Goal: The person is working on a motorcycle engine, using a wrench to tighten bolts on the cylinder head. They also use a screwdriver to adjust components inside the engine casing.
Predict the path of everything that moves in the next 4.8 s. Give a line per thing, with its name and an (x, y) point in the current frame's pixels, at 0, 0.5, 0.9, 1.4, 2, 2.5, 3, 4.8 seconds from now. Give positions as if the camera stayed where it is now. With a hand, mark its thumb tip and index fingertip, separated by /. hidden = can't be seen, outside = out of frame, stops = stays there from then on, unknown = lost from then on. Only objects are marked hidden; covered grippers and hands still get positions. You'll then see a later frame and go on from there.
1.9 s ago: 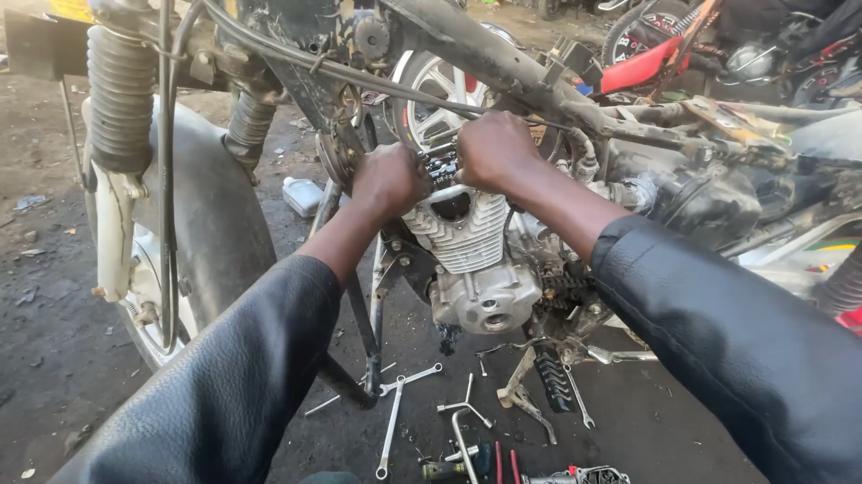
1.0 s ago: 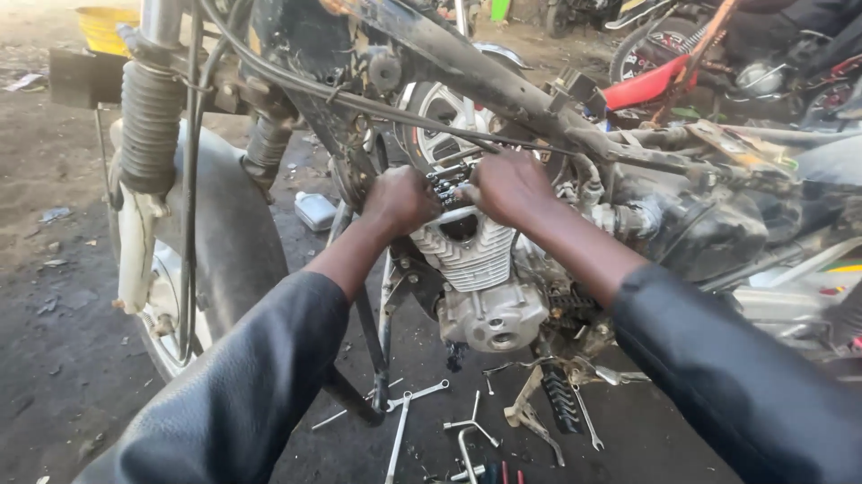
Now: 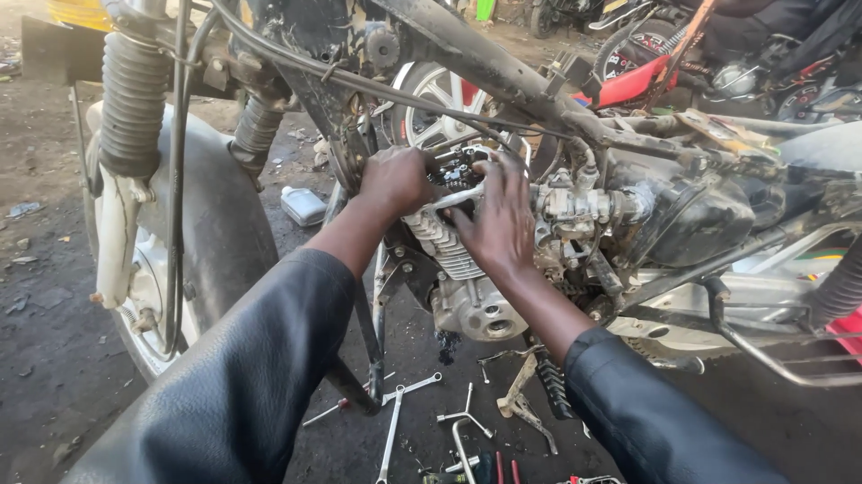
red-handled screwdriver: (346, 401) (346, 401) (346, 401) (346, 401) (346, 401) (346, 401) hidden (406, 442)
left hand: (433, 188)/(440, 176) (450, 187)/(446, 176) (452, 177)/(442, 179) (446, 212)/(444, 177) (445, 220)/(436, 188) (461, 252)/(439, 219) (478, 380)/(472, 348) (403, 341)/(403, 328)
right hand: (455, 210)/(477, 168) (454, 230)/(459, 212) (487, 439)/(489, 423) (519, 421)/(514, 407) (528, 439)/(518, 427) (519, 445)/(509, 432) (512, 435)/(509, 425) (414, 436)/(427, 449)

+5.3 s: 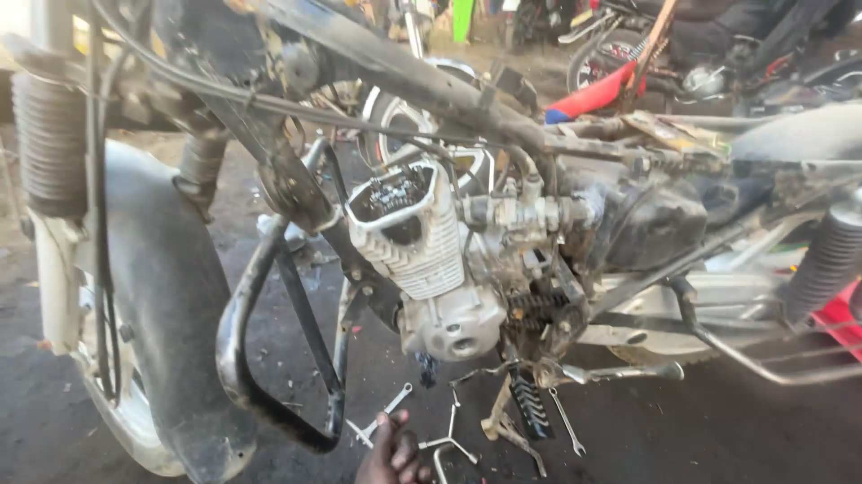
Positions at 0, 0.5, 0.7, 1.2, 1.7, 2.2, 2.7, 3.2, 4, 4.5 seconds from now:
red-handled screwdriver: (405, 462) (441, 439) (444, 372) (412, 307) (418, 308) (425, 309) (430, 307) (433, 330) (356, 288) (358, 270)
left hand: (379, 415)/(408, 416) (444, 376)/(448, 376) (418, 276)/(404, 246) (390, 215)/(380, 205) (393, 215)/(384, 199) (390, 216)/(381, 199) (384, 215)/(381, 204) (380, 217)/(383, 200) (383, 221)/(387, 206) (387, 220)/(389, 206)

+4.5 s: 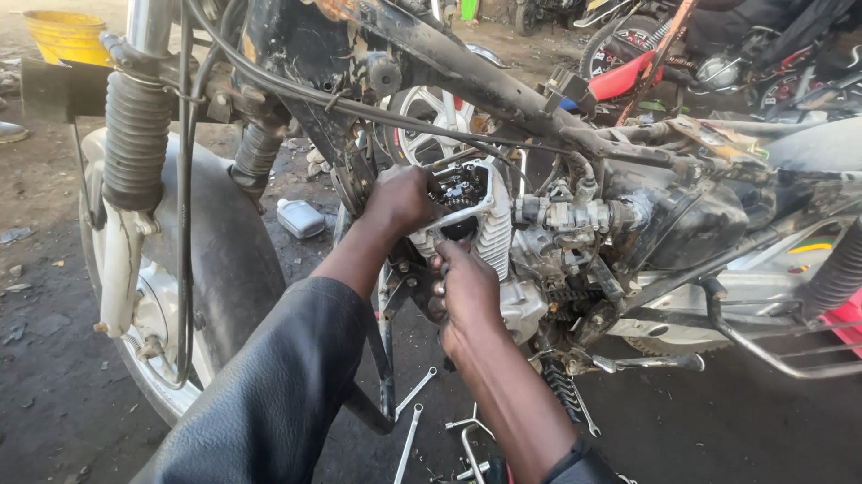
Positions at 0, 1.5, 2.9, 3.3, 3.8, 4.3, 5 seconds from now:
red-handled screwdriver: (446, 269) (434, 282) (435, 300) (446, 301) (444, 300) (444, 303) (447, 291)
right hand: (438, 254)/(441, 262) (415, 284)/(454, 263) (417, 305)/(463, 276) (430, 311)/(468, 276) (428, 312)/(475, 277) (421, 315)/(478, 277) (427, 287)/(452, 267)

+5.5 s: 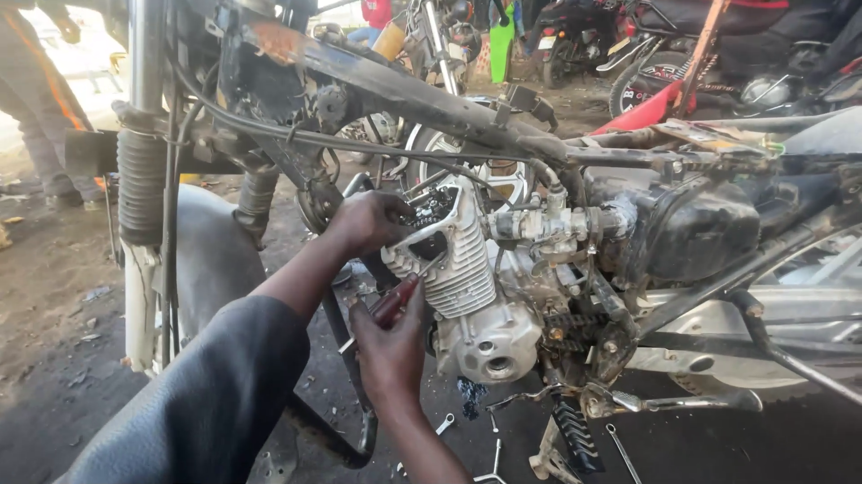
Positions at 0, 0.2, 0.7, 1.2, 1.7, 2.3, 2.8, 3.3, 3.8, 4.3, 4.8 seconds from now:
red-handled screwdriver: (393, 300) (392, 302) (374, 316) (538, 407) outside outside outside outside stops
stripped motorcycle with open engine: (509, 263) (509, 263) (509, 263) (509, 263) (521, 261) (521, 268) (523, 272) (532, 280) (539, 287) (544, 292) (549, 291)
left hand: (411, 236)/(414, 217) (417, 230)/(413, 215) (413, 231)/(414, 213) (414, 226)/(413, 201) (311, 353)/(291, 331) (314, 342)/(313, 400) (320, 352)/(314, 405) (325, 371)/(322, 425) (331, 389)/(323, 444) (336, 399)/(325, 446) (338, 405)/(325, 457)
right hand: (353, 302)/(416, 275) (353, 304)/(416, 275) (332, 325)/(402, 285) (510, 403)/(518, 418) (594, 419)/(576, 431) (584, 425)/(583, 428) (585, 434)/(586, 432) (590, 446)/(585, 441) (593, 457)/(586, 447) stops

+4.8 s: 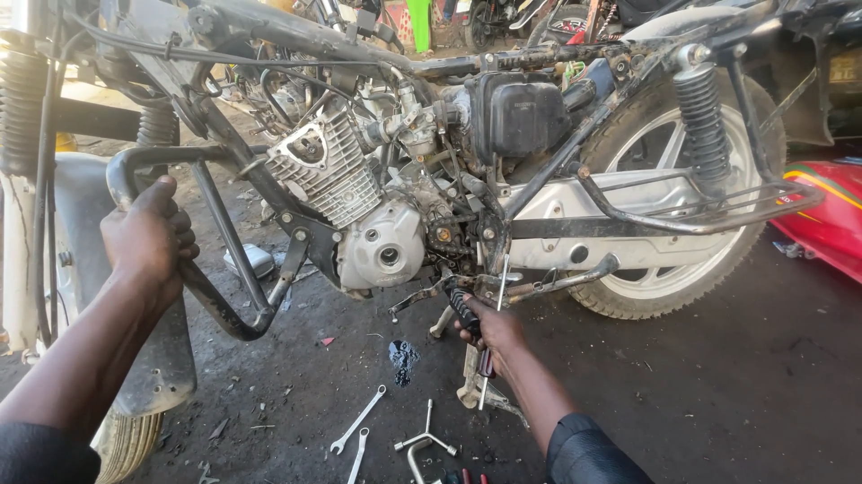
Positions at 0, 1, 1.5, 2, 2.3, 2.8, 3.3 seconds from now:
stripped motorcycle with open engine: (404, 167) (395, 173) (394, 175) (393, 176) (393, 171) (388, 157) (384, 153)
left hand: (173, 183)/(154, 210) (168, 187)/(148, 215) (164, 184)/(166, 215) (165, 185)/(165, 215) (165, 182)/(169, 213) (165, 171)/(148, 202) (170, 169)/(174, 196)

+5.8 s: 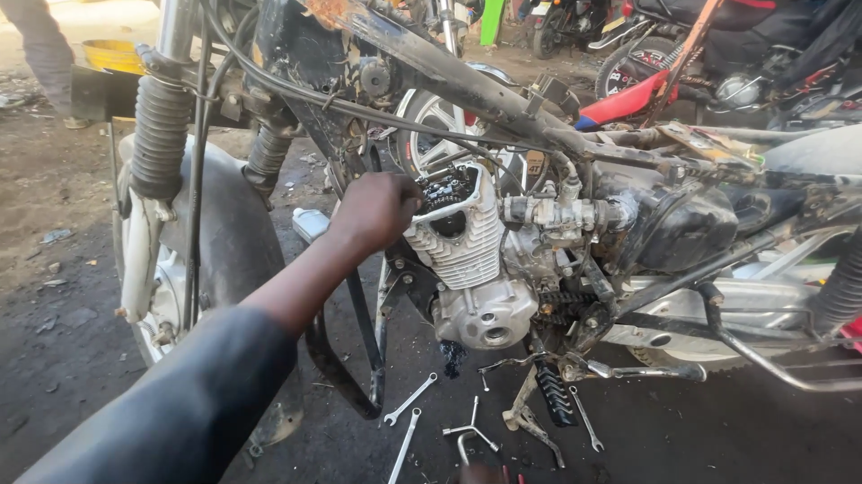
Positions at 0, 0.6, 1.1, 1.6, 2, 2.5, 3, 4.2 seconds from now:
left hand: (416, 201)/(419, 202) (422, 217)/(422, 211) (428, 215)/(427, 209) (436, 207)/(448, 209) (434, 220)/(451, 209) (438, 219)/(454, 209) (436, 219)/(440, 222) (464, 234)/(449, 240)
right hand: (456, 467)/(464, 466) (457, 227)/(466, 199) (457, 233)/(473, 229) (442, 227)/(445, 243) (453, 229)/(448, 246) (446, 224)/(448, 227) (471, 438)/(471, 436) (476, 215)/(464, 197)

